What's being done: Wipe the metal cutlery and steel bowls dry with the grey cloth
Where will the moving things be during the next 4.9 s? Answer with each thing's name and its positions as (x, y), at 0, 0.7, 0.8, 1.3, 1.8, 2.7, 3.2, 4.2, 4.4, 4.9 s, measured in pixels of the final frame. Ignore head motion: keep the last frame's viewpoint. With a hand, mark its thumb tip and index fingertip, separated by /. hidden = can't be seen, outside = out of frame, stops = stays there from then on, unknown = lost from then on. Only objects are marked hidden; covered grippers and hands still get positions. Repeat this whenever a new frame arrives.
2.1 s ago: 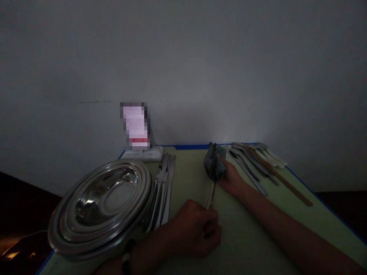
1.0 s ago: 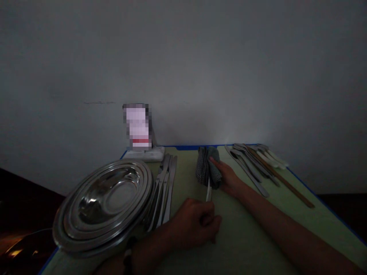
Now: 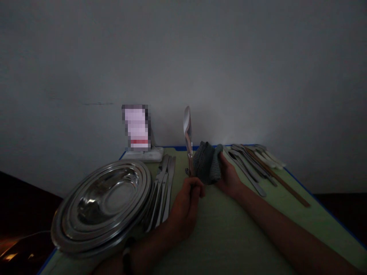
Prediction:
grey cloth: (206, 163) (209, 162) (209, 162) (207, 160) (208, 162) (210, 165) (209, 167) (207, 169) (207, 168) (223, 139)
steel table knife: (189, 148) (207, 177) (206, 176) (211, 171) (208, 169) (207, 183) (206, 186) (205, 188) (205, 187) (208, 166)
left hand: (198, 189)/(202, 189) (209, 206)/(216, 211) (207, 202)/(214, 208) (205, 203)/(213, 208) (204, 199)/(212, 203) (208, 209)/(211, 208) (207, 211)/(213, 211) (207, 214)/(212, 212) (207, 208)/(212, 208) (204, 180)/(207, 183)
right hand: (217, 152)/(205, 153) (219, 151)/(212, 152) (219, 151)/(211, 151) (218, 151)/(209, 152) (218, 152)/(208, 152) (215, 156)/(208, 156) (210, 158)/(205, 161) (206, 159)/(203, 161) (207, 159)/(204, 160) (228, 126)/(225, 128)

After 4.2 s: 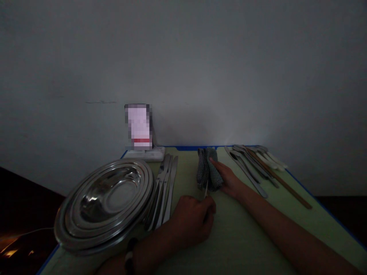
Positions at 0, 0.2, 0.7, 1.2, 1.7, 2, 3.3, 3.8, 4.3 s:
grey cloth: (209, 169) (209, 168) (226, 139) (256, 122) (233, 146) (250, 137) (258, 146) (269, 140) (296, 136)
steel table knife: (206, 187) (206, 186) (211, 165) (219, 134) (202, 153) (215, 145) (226, 150) (233, 148) (251, 155)
left hand: (208, 214)/(214, 211) (209, 208)/(214, 207) (206, 180)/(209, 183) (200, 150)/(194, 164) (206, 156)/(192, 176) (199, 158)/(185, 176) (223, 153)/(207, 164) (223, 156)/(213, 167) (202, 194)/(209, 202)
right hand: (208, 159)/(205, 161) (209, 158)/(206, 160) (231, 126)/(228, 128) (277, 101)/(271, 111) (250, 118)/(242, 140) (268, 116)/(260, 128) (276, 123)/(268, 141) (297, 109)/(282, 132) (331, 103)/(307, 128)

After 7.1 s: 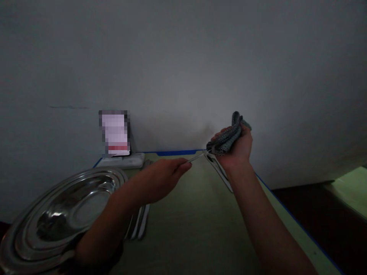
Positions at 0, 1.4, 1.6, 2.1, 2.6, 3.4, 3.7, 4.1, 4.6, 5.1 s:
grey cloth: (228, 136) (228, 137) (217, 128) (204, 154) (214, 151) (193, 150) (199, 138) (216, 141) (197, 139) (191, 155)
steel table knife: (201, 156) (203, 152) (199, 146) (184, 162) (190, 160) (189, 150) (187, 149) (189, 154) (190, 148) (190, 150)
left hand: (191, 164)/(192, 170) (189, 162)/(187, 177) (186, 158)/(188, 157) (189, 167)/(183, 176) (190, 167)/(180, 177) (180, 162)/(179, 172) (172, 161)/(172, 168) (170, 168)/(167, 178) (178, 166)/(176, 179) (181, 168)/(168, 186)
right hand: (241, 123)/(234, 131) (246, 119)/(231, 128) (241, 120)/(229, 123) (221, 127)/(212, 145) (234, 124)/(225, 144) (199, 134)/(191, 142) (208, 132)/(202, 131) (223, 130)/(217, 133) (207, 130)/(198, 132) (197, 144)/(189, 149)

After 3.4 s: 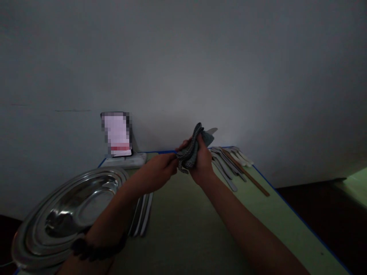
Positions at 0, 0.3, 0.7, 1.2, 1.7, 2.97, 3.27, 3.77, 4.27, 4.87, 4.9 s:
grey cloth: (193, 148) (199, 137) (217, 139) (196, 137) (191, 153) (183, 159) (180, 167) stops
steel table knife: (188, 148) (186, 147) (190, 152) (192, 146) (192, 148) (150, 142) (180, 147) (217, 171) stops
left hand: (179, 161)/(178, 171) (171, 160)/(173, 167) (170, 166)/(167, 177) (177, 165)/(176, 178) (181, 166)/(168, 184) (146, 152)/(135, 167) (178, 157)/(177, 169) (213, 189)/(208, 183) (217, 179)/(205, 165) (221, 172)/(208, 158) (222, 172)/(208, 158)
right hand: (199, 132)/(190, 141) (208, 129)/(201, 129) (223, 127)/(217, 131) (206, 128)/(197, 130) (196, 142)/(189, 147) (186, 149)/(183, 150) (190, 151)/(187, 149) (212, 159)/(209, 164) (214, 155)/(213, 156) (229, 179)/(226, 176) (230, 180)/(227, 177)

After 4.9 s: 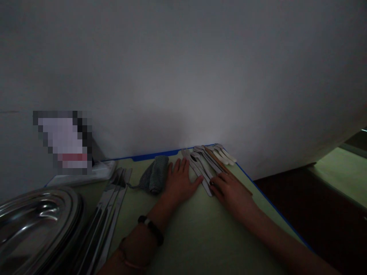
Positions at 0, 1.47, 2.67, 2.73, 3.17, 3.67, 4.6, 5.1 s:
grey cloth: (155, 175) (155, 175) (150, 178) (153, 178) (162, 175) (168, 157) (126, 135) (159, 136)
steel table knife: (117, 213) (117, 213) (131, 202) (132, 200) (132, 200) (137, 177) (126, 146) (158, 147)
left hand: (203, 177)/(189, 161) (205, 176)/(194, 159) (141, 215)/(141, 198) (135, 216)/(140, 199) (123, 222)/(130, 222) (133, 200)/(131, 197) (118, 158)/(139, 154) (143, 176)/(162, 152)
right hand: (212, 186)/(209, 182) (216, 191)/(216, 194) (158, 188)/(157, 178) (161, 185)/(162, 177) (161, 181)/(169, 167) (169, 151)/(169, 146) (137, 124)/(127, 132) (167, 122)/(156, 130)

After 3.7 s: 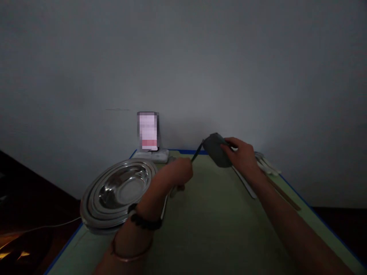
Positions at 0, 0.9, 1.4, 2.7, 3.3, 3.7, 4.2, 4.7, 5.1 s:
grey cloth: (217, 150) (203, 126) (219, 131) (218, 134) (253, 125) (210, 135) (232, 131) (234, 129) (235, 128)
steel table knife: (192, 160) (200, 134) (222, 138) (223, 138) (233, 145) (218, 138) (225, 146) (227, 138) (225, 145)
left hand: (191, 175)/(188, 174) (199, 140)/(206, 141) (210, 157)/(222, 143) (215, 162)/(223, 174) (214, 167)/(220, 163) (212, 153)/(208, 164) (219, 159)/(211, 171) (222, 155)/(215, 167) (220, 158)/(212, 173)
right hand: (221, 144)/(219, 141) (220, 119)/(208, 124) (231, 121)/(219, 126) (235, 121)/(219, 126) (271, 115)/(257, 112) (219, 128)/(212, 127) (249, 121)/(235, 124) unknown

